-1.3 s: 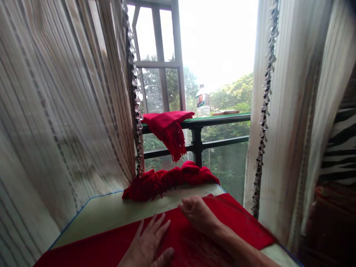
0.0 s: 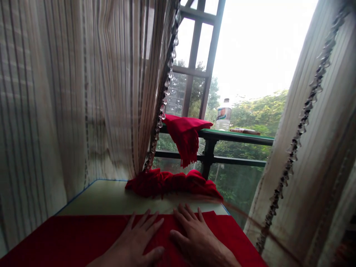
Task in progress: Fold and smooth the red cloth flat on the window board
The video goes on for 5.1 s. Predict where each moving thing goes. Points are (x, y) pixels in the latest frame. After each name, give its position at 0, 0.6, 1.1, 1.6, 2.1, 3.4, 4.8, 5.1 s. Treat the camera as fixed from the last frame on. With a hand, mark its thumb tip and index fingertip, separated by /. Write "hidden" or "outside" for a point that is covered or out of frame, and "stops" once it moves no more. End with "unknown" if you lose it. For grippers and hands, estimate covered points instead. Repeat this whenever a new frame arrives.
long folded red cloth: (156, 243) (156, 243) (156, 243) (156, 243) (156, 243) (147, 259) (157, 256) (172, 248)
right hand: (171, 235)/(173, 210) (170, 235)/(174, 211) (170, 236)/(174, 212) (170, 235)/(173, 212) (166, 247)/(166, 216) (170, 240)/(168, 216) (208, 227)/(204, 213) (208, 227)/(203, 212)

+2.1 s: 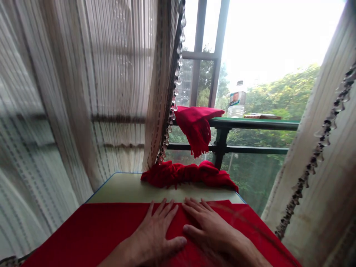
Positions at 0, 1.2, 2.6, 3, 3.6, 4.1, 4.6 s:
long folded red cloth: (170, 234) (165, 236) (163, 233) (171, 229) (179, 228) (181, 229) (172, 227)
left hand: (188, 243)/(179, 208) (170, 212)/(167, 216) (181, 207)/(177, 220) (218, 196)/(214, 208) (245, 204)/(241, 217) (244, 211)/(241, 201) (261, 239)/(241, 202)
right hand: (183, 231)/(181, 204) (187, 225)/(183, 204) (224, 215)/(219, 202) (224, 214)/(218, 200) (237, 195)/(237, 189) (242, 192)/(239, 188) (238, 196)/(236, 190)

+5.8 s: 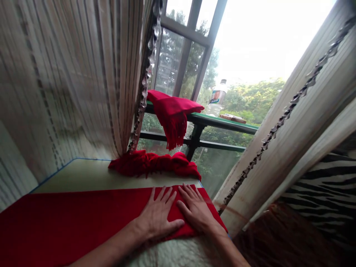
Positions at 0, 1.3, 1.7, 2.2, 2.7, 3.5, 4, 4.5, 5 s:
long folded red cloth: (122, 220) (113, 225) (111, 226) (113, 224) (117, 223) (121, 222) stops
left hand: (185, 225)/(178, 195) (127, 207)/(132, 189) (148, 193)/(149, 192) (150, 191)/(149, 192) (151, 211)/(160, 203) (151, 238)/(159, 202) (152, 201)/(154, 189) (153, 192)/(150, 190) (153, 190)/(146, 195)
right hand: (177, 203)/(178, 188) (174, 197)/(173, 186) (173, 197)/(173, 186) (175, 197)/(174, 186) (174, 198)/(175, 187) (175, 200)/(175, 187) (173, 196)/(171, 185) (164, 191)/(168, 192) (166, 187)/(170, 195)

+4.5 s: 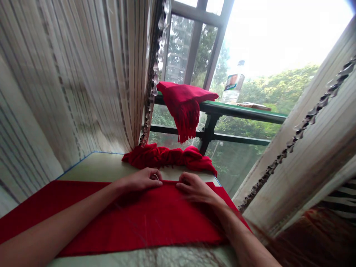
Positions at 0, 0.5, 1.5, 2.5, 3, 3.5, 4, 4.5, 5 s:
left hand: (165, 184)/(162, 182) (165, 181)/(158, 187) (170, 228)/(180, 204) (170, 218)/(176, 190) (169, 234)/(179, 203) (158, 217)/(167, 192) (143, 185)/(142, 183) (149, 182)/(143, 186) (145, 186)/(150, 184)
right hand: (176, 184)/(180, 184) (178, 179)/(183, 188) (180, 184)/(178, 179) (180, 188)/(178, 176) (172, 195)/(167, 183) (170, 201)/(168, 182) (161, 207)/(157, 188) (156, 213)/(151, 195) (154, 219)/(152, 193)

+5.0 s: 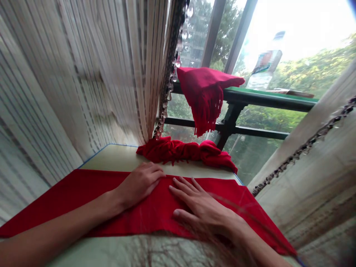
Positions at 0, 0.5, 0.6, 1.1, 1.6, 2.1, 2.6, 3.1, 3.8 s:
left hand: (162, 180)/(166, 179) (148, 230)/(162, 186) (146, 236)/(162, 186) (160, 228)/(169, 190) (157, 235)/(169, 198) (155, 236)/(166, 191) (157, 204)/(164, 179) (156, 225)/(161, 182) (156, 210)/(160, 178)
right hand: (173, 216)/(169, 187) (178, 236)/(170, 188) (179, 243)/(171, 188) (172, 227)/(167, 189) (176, 232)/(167, 195) (169, 226)/(165, 189) (174, 205)/(174, 178) (162, 229)/(157, 193) (173, 206)/(172, 179)

